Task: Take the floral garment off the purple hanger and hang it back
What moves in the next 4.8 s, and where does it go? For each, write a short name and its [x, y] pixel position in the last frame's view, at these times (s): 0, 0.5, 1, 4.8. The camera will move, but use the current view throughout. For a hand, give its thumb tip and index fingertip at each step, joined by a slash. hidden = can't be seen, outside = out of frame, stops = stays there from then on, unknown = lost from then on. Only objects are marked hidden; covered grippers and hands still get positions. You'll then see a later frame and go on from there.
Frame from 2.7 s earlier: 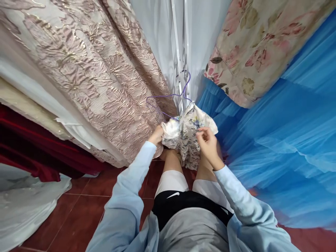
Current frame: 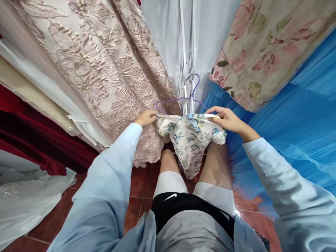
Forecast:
white garment with blue flowers: [191, 137] [193, 133] [188, 127] [183, 137]
left hand: [156, 120]/[158, 121] [157, 118]/[161, 118] [159, 95]/[162, 94] [140, 140]/[143, 136]
right hand: [207, 120]/[206, 116] [205, 110]/[216, 118] [202, 108]/[214, 118] [188, 112]/[184, 115]

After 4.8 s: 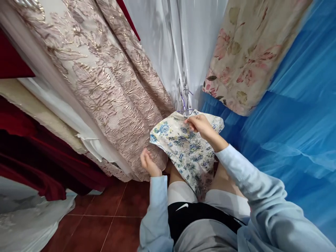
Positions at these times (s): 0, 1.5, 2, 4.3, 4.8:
white garment with blue flowers: [186, 143] [197, 143] [206, 164] [167, 156] [181, 143]
right hand: [188, 120]/[185, 123] [181, 160]/[182, 159] [209, 141]/[208, 143] [167, 179]/[153, 144] [192, 178]/[184, 166]

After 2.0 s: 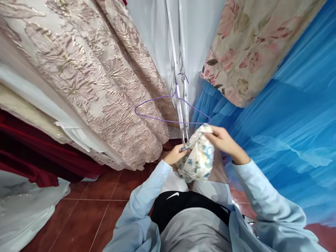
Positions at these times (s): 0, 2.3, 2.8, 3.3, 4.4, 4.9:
white garment with blue flowers: [197, 157] [152, 152] [172, 136] [186, 136] [188, 133] [188, 129]
purple wire hanger: [173, 109] hidden hidden [183, 106] stops
right hand: [203, 134]/[201, 136] [152, 178]/[137, 137] [182, 172]/[174, 161] [188, 144]/[189, 144] [185, 145]/[186, 151] [190, 102]/[188, 106]

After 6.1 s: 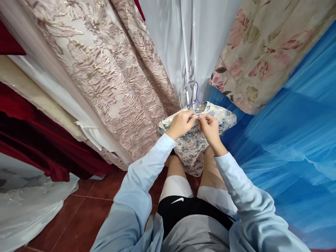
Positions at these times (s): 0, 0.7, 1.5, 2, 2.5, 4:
white garment with blue flowers: [195, 137] [197, 134] [203, 157] [216, 171] [201, 147] [194, 135]
left hand: [196, 115]/[195, 118] [155, 116]/[157, 118] [205, 144]/[206, 141] [208, 172]/[206, 171] [176, 149]/[174, 152] [169, 98]/[173, 100]
right hand: [198, 115]/[198, 121] [185, 143]/[187, 147] [201, 147]/[204, 153] [220, 155]/[223, 159] [210, 118]/[210, 120] [207, 112]/[205, 116]

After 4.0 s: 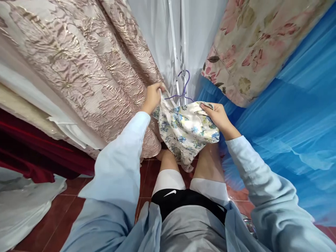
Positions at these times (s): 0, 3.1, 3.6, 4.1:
white garment with blue flowers: [186, 130] [178, 134] [176, 132] [180, 134]
purple wire hanger: [184, 102] [174, 105] stops
right hand: [198, 105]/[197, 110] [183, 142]/[185, 141] [182, 104]/[184, 101] [185, 95]/[187, 92]

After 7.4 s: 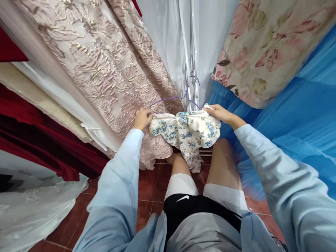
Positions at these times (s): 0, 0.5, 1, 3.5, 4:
white garment with blue flowers: [186, 132] [182, 128] [182, 128] hidden [191, 138]
left hand: [151, 117]/[153, 116] [147, 112]/[151, 111] [145, 106]/[148, 105] unknown
right hand: [201, 111]/[204, 115] [198, 111]/[201, 116] [198, 110]/[199, 118] [209, 187]/[206, 190] [204, 155]/[203, 154]

